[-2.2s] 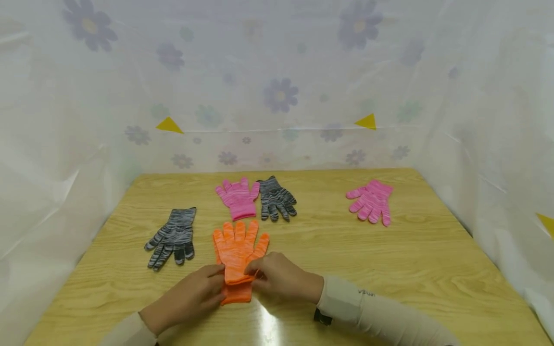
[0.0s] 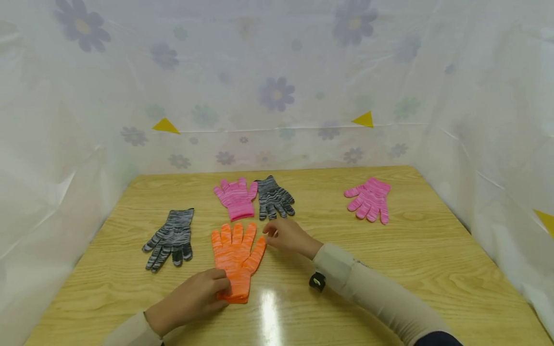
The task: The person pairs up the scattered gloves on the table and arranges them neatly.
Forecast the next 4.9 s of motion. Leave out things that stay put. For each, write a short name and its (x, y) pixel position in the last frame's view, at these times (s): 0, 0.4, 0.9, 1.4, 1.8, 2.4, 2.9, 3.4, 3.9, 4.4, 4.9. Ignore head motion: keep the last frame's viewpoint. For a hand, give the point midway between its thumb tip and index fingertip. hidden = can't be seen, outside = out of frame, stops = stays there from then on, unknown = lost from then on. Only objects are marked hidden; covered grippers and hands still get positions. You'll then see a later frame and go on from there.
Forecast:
right hand: (266, 237) (263, 240) (262, 241) (267, 237) (261, 231) (255, 224) (249, 220) (241, 227) (244, 225) (228, 226) (235, 221)

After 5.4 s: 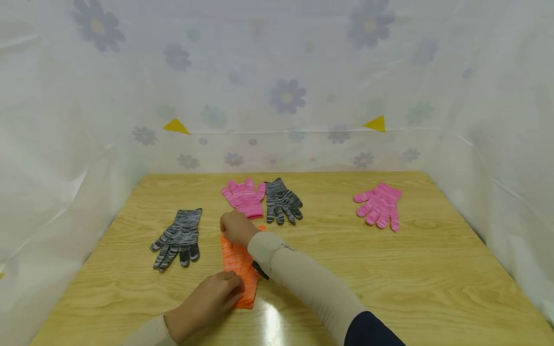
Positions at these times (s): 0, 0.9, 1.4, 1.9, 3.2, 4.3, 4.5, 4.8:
right hand: (230, 229) (227, 229) (227, 226) (251, 257) (236, 264) (224, 258) (224, 251) (227, 246)

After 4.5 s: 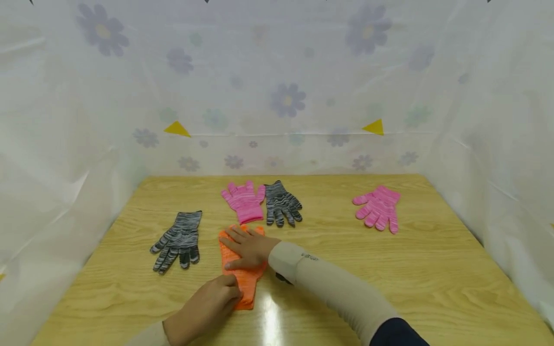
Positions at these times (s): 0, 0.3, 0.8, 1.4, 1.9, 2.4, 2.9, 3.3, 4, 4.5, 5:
left hand: (243, 303) (242, 303) (250, 295) (252, 298) (252, 298) (248, 296) (224, 257) (192, 234) (185, 244) (181, 239) (180, 230)
right hand: (224, 253) (227, 248) (251, 248) (253, 241) (254, 242) (271, 241) (301, 241) (318, 243) (328, 245) stops

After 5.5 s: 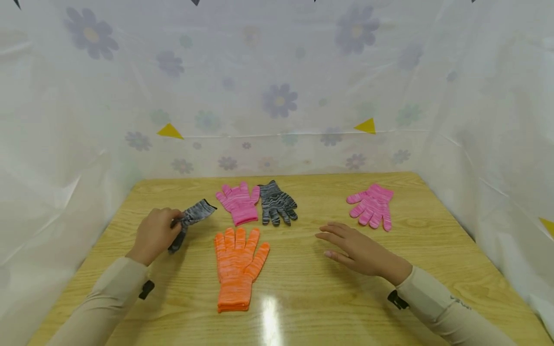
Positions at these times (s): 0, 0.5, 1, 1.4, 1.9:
gray and black knit glove: (184, 222) (194, 211) (213, 203) (244, 206) (277, 210)
left hand: (184, 220) (193, 213) (211, 208) (241, 214) (273, 215)

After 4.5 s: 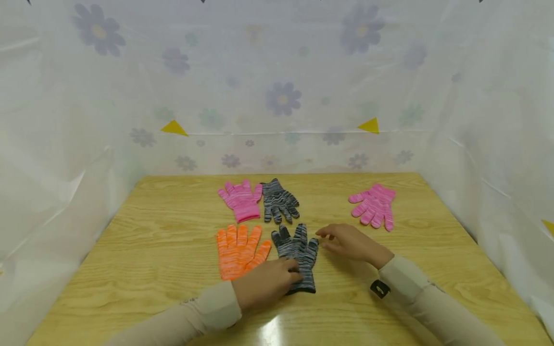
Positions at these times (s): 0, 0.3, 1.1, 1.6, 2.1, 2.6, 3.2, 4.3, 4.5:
right hand: (322, 240) (318, 241) (321, 237) (311, 226) (309, 221) (303, 221) (284, 227) (277, 228) (276, 231)

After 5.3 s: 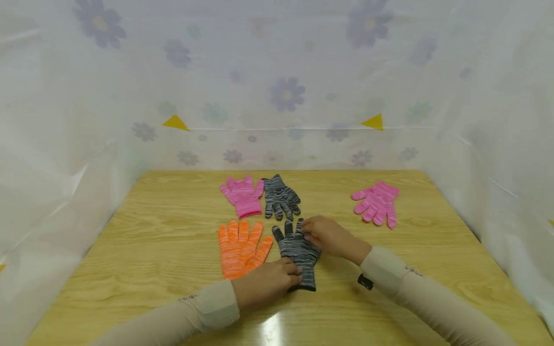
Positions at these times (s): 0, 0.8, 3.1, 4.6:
right hand: (303, 234) (307, 237) (300, 248) (283, 188)

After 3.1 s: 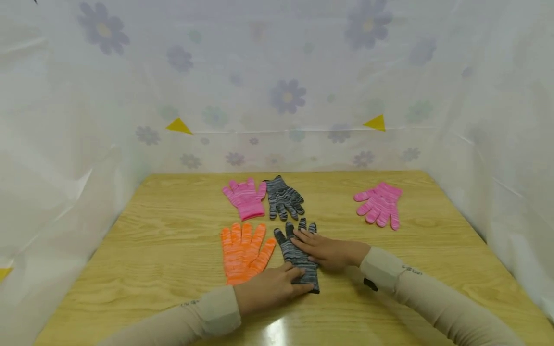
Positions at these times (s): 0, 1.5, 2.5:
right hand: (303, 249) (285, 190) (291, 201)

